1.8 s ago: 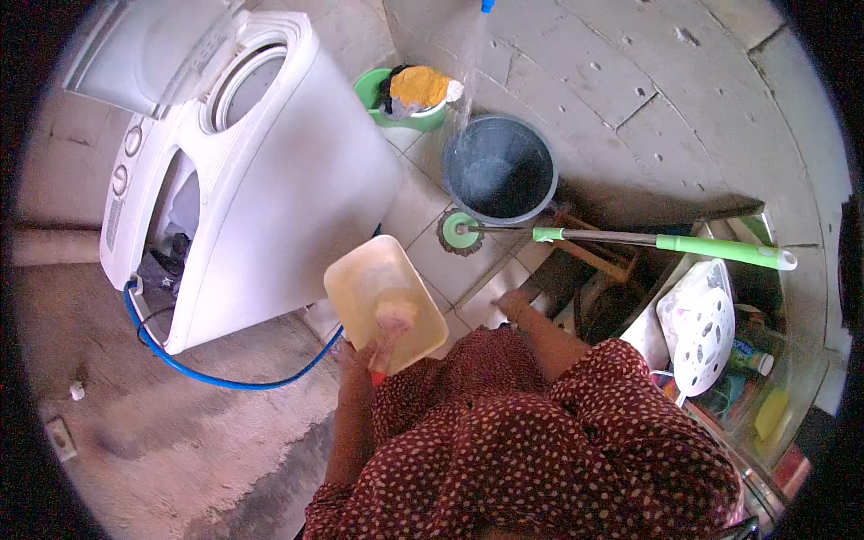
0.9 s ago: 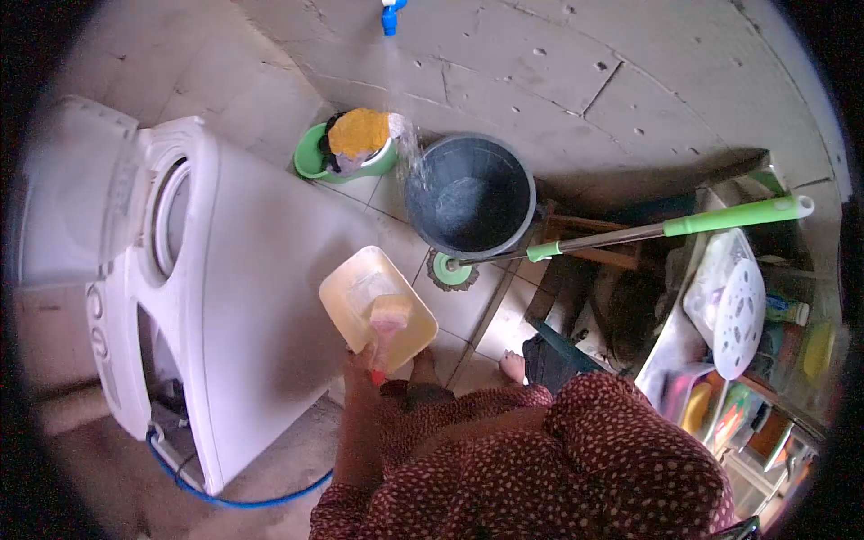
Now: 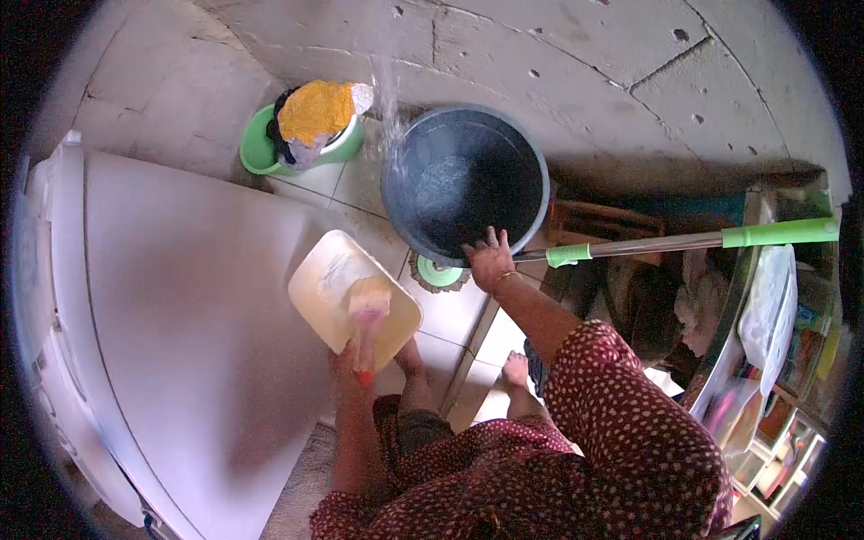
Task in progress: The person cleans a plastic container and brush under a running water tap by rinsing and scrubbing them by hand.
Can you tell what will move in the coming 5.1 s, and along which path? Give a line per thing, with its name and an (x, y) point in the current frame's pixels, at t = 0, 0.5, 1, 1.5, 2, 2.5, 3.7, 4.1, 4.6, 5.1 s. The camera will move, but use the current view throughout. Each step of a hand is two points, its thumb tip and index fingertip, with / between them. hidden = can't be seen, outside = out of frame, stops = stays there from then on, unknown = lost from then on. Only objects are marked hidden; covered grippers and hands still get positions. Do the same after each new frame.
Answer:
cream plastic container: (354, 300) (342, 294) (344, 212) (372, 161) (367, 168) (364, 157) (380, 171) (386, 176) (380, 178) (384, 184)
brush with red-tipped handle: (367, 319) (354, 311) (356, 226) (385, 179) (386, 177) (396, 167) (416, 150) (425, 142) (426, 145) (427, 156)
dark grey bucket: (466, 186) (481, 224) (474, 258) stops
left hand: (353, 339)/(350, 318) (340, 333)/(334, 323) (335, 241)/(348, 230) (380, 179)/(381, 183) (392, 175)/(382, 175) (359, 177)/(363, 185) (367, 215)/(354, 183) (370, 221)/(362, 188) (362, 224)/(354, 191) (365, 231)/(360, 201)
right hand: (476, 260)/(470, 245) (505, 301)/(504, 296) (510, 327)/(508, 319) (485, 296)/(488, 274) (392, 167)/(419, 149) (421, 159)/(416, 152) (403, 157)/(406, 155) (407, 148)/(414, 151) (409, 153)/(415, 157) (415, 166)/(422, 166)

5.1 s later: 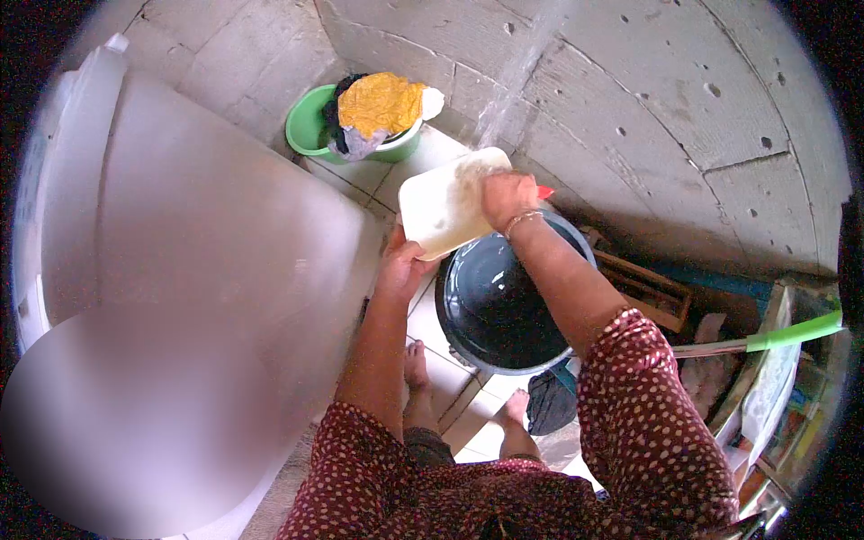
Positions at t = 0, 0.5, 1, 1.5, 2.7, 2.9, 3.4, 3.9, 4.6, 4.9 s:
cream plastic container: (452, 204) (454, 207) (467, 208) (459, 192) (477, 395) (456, 419) (432, 407) (405, 425) (399, 418) (407, 388)
brush with red-tipped handle: (502, 186) (514, 193) (509, 201) (508, 193) (519, 365) (491, 400) (443, 409) (412, 424) (406, 414) (421, 387)
red cloth bundle: hidden hidden hidden hidden (383, 446) (383, 446) (383, 446) (383, 442) (391, 442) (403, 432)
left hand: (422, 248)/(421, 215) (424, 253)/(421, 216) (434, 254)/(431, 214) (430, 234)/(428, 200) (440, 465)/(420, 428) (426, 472)/(408, 441) (391, 463)/(379, 461) (391, 434)/(361, 429) (402, 430)/(398, 428) (435, 404)/(429, 396)
right hand: (489, 193)/(494, 194) (485, 195)/(488, 196) (468, 195)/(471, 197) (455, 185)/(469, 186) (544, 337)/(529, 336) (502, 376)/(501, 376) (458, 392)/(455, 386) (409, 422)/(400, 393) (403, 413)/(392, 388) (424, 384)/(413, 367)

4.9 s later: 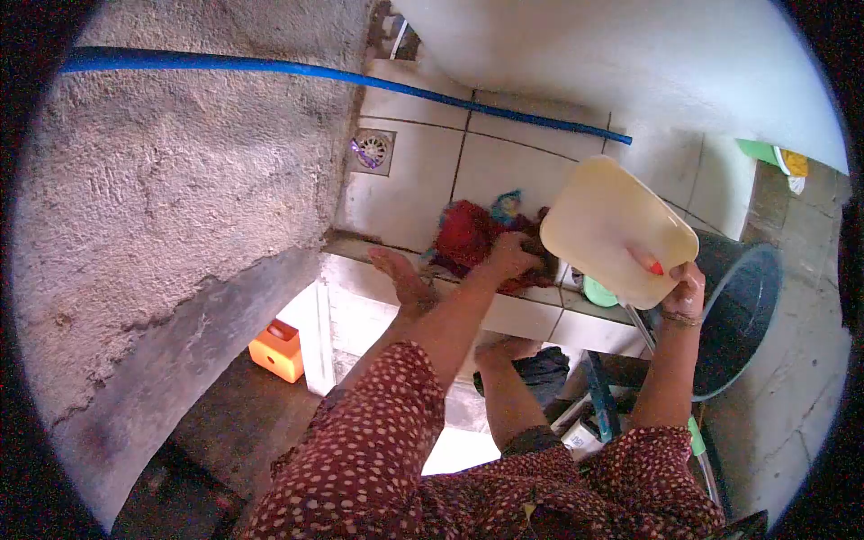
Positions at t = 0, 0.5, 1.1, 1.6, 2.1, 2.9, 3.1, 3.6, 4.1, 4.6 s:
cream plastic container: (618, 232) (567, 223) (442, 188) (416, 157) (427, 144) (406, 141) (394, 144) (464, 186) (732, 275) hidden
brush with red-tipped handle: (640, 256) (572, 240) (452, 204) (417, 172) (430, 158) (441, 179) (444, 185) (453, 202) (708, 283) hidden
red cloth bundle: (489, 240) (562, 260) stops
left hand: (541, 265)/(534, 247) (486, 219)/(473, 209) (451, 205)/(412, 184) (436, 189)/(412, 162) (441, 182)/(433, 157) (413, 176)/(425, 168) (417, 178)/(427, 170) (474, 213)/(465, 207) (596, 323)/(596, 296) (703, 453)/(696, 423)
right hand: (679, 271)/(664, 235) (627, 242)/(617, 197) (486, 198)/(490, 171) (449, 177)/(473, 147) (435, 170)/(472, 135) (401, 182)/(413, 122) (398, 187)/(395, 126) (494, 203)/(524, 171) (732, 347)/(745, 316) unknown

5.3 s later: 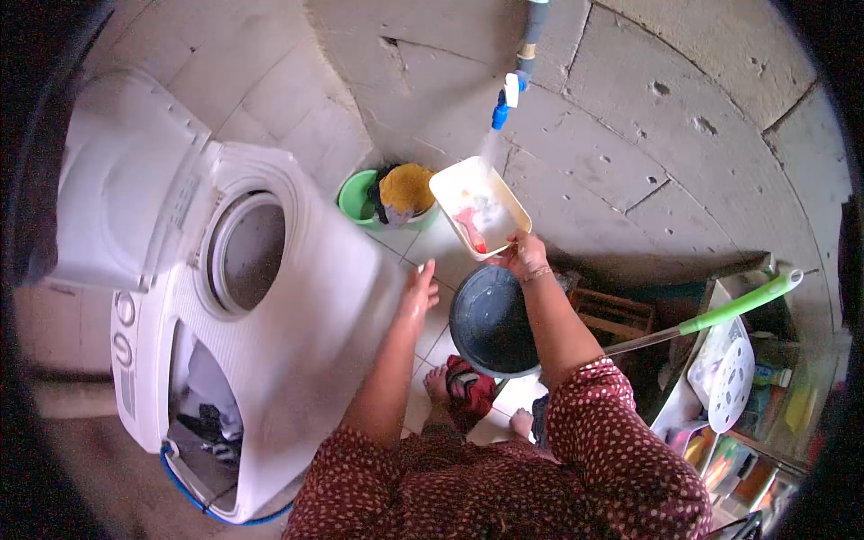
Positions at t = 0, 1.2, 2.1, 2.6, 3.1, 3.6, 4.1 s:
cream plastic container: (481, 207) (495, 209) (476, 213) (473, 204) (482, 221) (488, 230) (483, 221)
brush with red-tipped handle: (470, 228) hidden (467, 231) (477, 214) (474, 204) (477, 208) (478, 217)
left hand: (430, 263)/(426, 268) (454, 201)/(460, 199) (447, 208)/(443, 200) (444, 202)/(442, 193) (458, 216)/(445, 204) (453, 225)/(466, 224) (451, 216)/(445, 206)
right hand: (510, 234)/(501, 228) (460, 210)/(467, 200) (461, 204)/(459, 202) (462, 192)/(460, 199) (468, 196)/(463, 198) (465, 221)/(465, 199) (471, 224)/(475, 219)

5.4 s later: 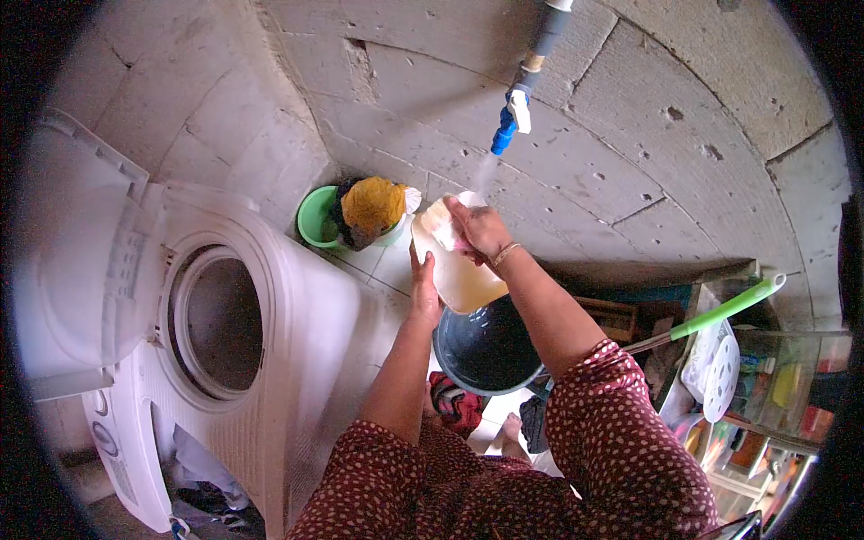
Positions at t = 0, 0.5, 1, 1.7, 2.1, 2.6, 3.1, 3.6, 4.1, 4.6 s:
cream plastic container: (460, 254) (461, 249) (466, 251) (451, 286) (440, 379) (445, 448) (425, 462) (404, 485) (395, 481) (393, 478)
brush with red-tipped handle: (451, 234) (453, 231) (460, 238) (454, 289) (444, 379) (473, 444) (439, 460) (417, 478) (412, 479) (407, 479)
left hand: (425, 253)/(434, 246) (426, 252)/(434, 244) (431, 253)/(443, 245) (409, 291)/(420, 278) (409, 397)/(418, 379) (424, 466)/(418, 448) (416, 473)/(404, 471) (416, 478)/(392, 495) (413, 476)/(387, 488) (404, 475)/(386, 486)
right hand: (451, 200)/(458, 234) (449, 236)/(452, 228) (450, 257)/(457, 235) (487, 285)/(469, 261) (471, 374)/(449, 351) (473, 442)/(449, 431) (442, 446)/(421, 437) (408, 480)/(394, 467) (400, 477)/(389, 460) (394, 483)/(382, 460)

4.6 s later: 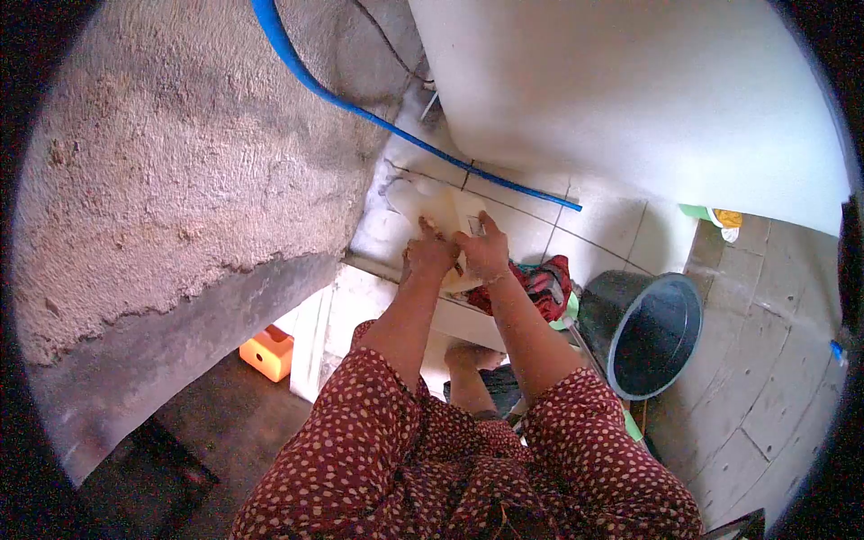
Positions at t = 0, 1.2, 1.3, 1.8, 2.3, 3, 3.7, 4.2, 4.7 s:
cream plastic container: (452, 232) (430, 213) (436, 221) (500, 265) (604, 326) (702, 350) (729, 361) (707, 364) (673, 327)
brush with red-tipped handle: (447, 252) hidden hidden hidden hidden hidden hidden (740, 315) hidden
green-handled mop: (632, 425) (632, 425) (632, 425) (632, 425) (661, 478) (698, 507) outside hidden hidden
left hand: (459, 248)/(422, 219) (432, 250)/(411, 233) (433, 249)/(413, 231) (526, 281)/(505, 252) (619, 355)/(601, 310) (701, 383)/(689, 338) (734, 380)/(726, 345) (724, 364)/(713, 332) (689, 320)/(679, 292)
right hand: (456, 237)/(486, 212) (398, 272)/(428, 210) (418, 287)/(464, 226) (564, 346)/(570, 341) (629, 406)/(619, 412) (679, 465)/(675, 466) (722, 526)/(711, 530) unknown

